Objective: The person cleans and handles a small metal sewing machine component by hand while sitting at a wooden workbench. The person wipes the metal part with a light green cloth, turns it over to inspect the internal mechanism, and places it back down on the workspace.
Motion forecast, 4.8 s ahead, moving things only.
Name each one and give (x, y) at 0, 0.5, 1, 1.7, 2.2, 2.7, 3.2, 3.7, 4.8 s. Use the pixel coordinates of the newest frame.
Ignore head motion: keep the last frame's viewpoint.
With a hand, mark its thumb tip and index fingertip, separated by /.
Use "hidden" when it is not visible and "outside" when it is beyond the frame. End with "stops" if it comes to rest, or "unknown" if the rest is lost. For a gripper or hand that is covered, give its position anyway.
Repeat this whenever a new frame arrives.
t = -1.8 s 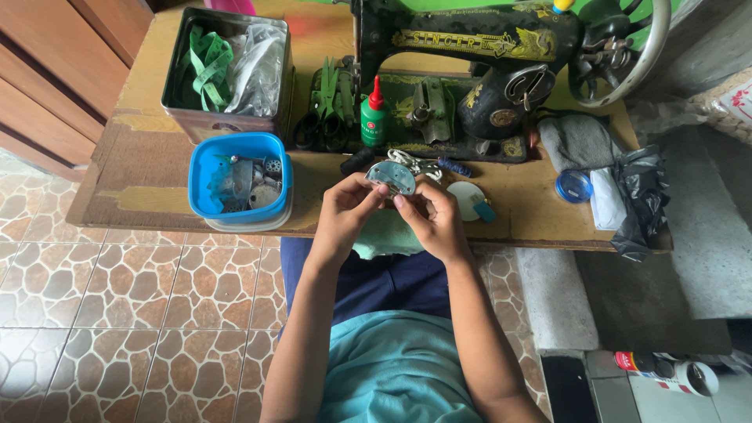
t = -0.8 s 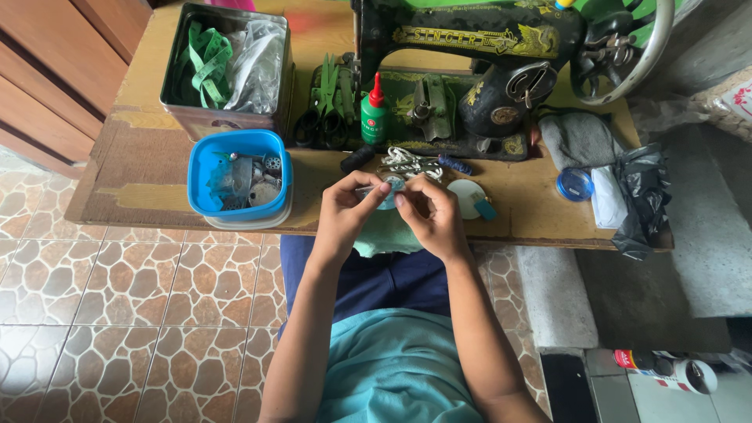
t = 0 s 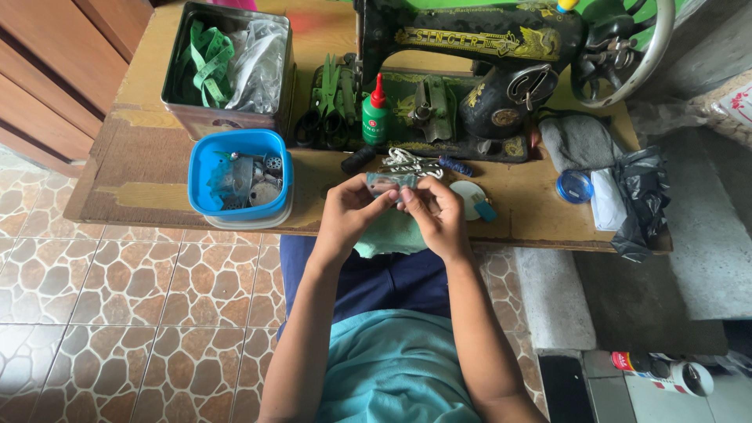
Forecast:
right hand: (405, 194)/(404, 197) (404, 193)/(404, 192) (402, 194)/(408, 170) (415, 184)/(420, 168) (409, 189)/(411, 186) (402, 197)/(408, 199) (400, 197)/(398, 180) (399, 200)/(403, 182) (408, 194)/(415, 181)

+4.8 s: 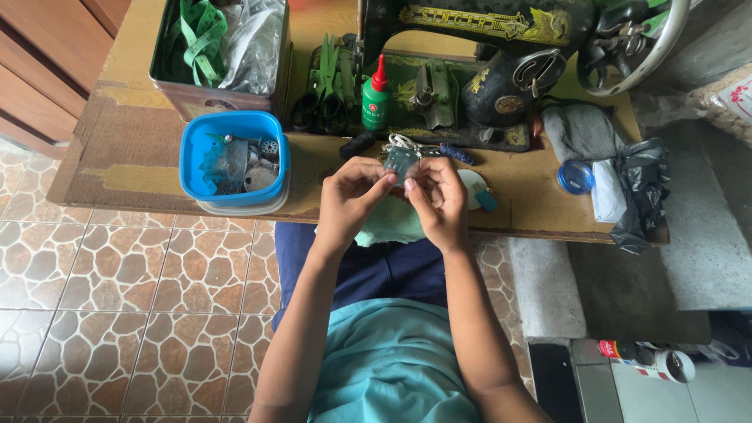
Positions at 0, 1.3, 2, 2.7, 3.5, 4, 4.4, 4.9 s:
small round metal sewing machine part: (399, 165) (388, 177) (402, 164) (384, 181) (393, 173) stops
right hand: (408, 183)/(416, 169) (399, 187)/(401, 183) (408, 178)/(410, 171) (404, 183)/(404, 176) (411, 178)/(411, 171) (399, 187)/(403, 181) (407, 185)/(410, 162) (399, 186)/(402, 172)

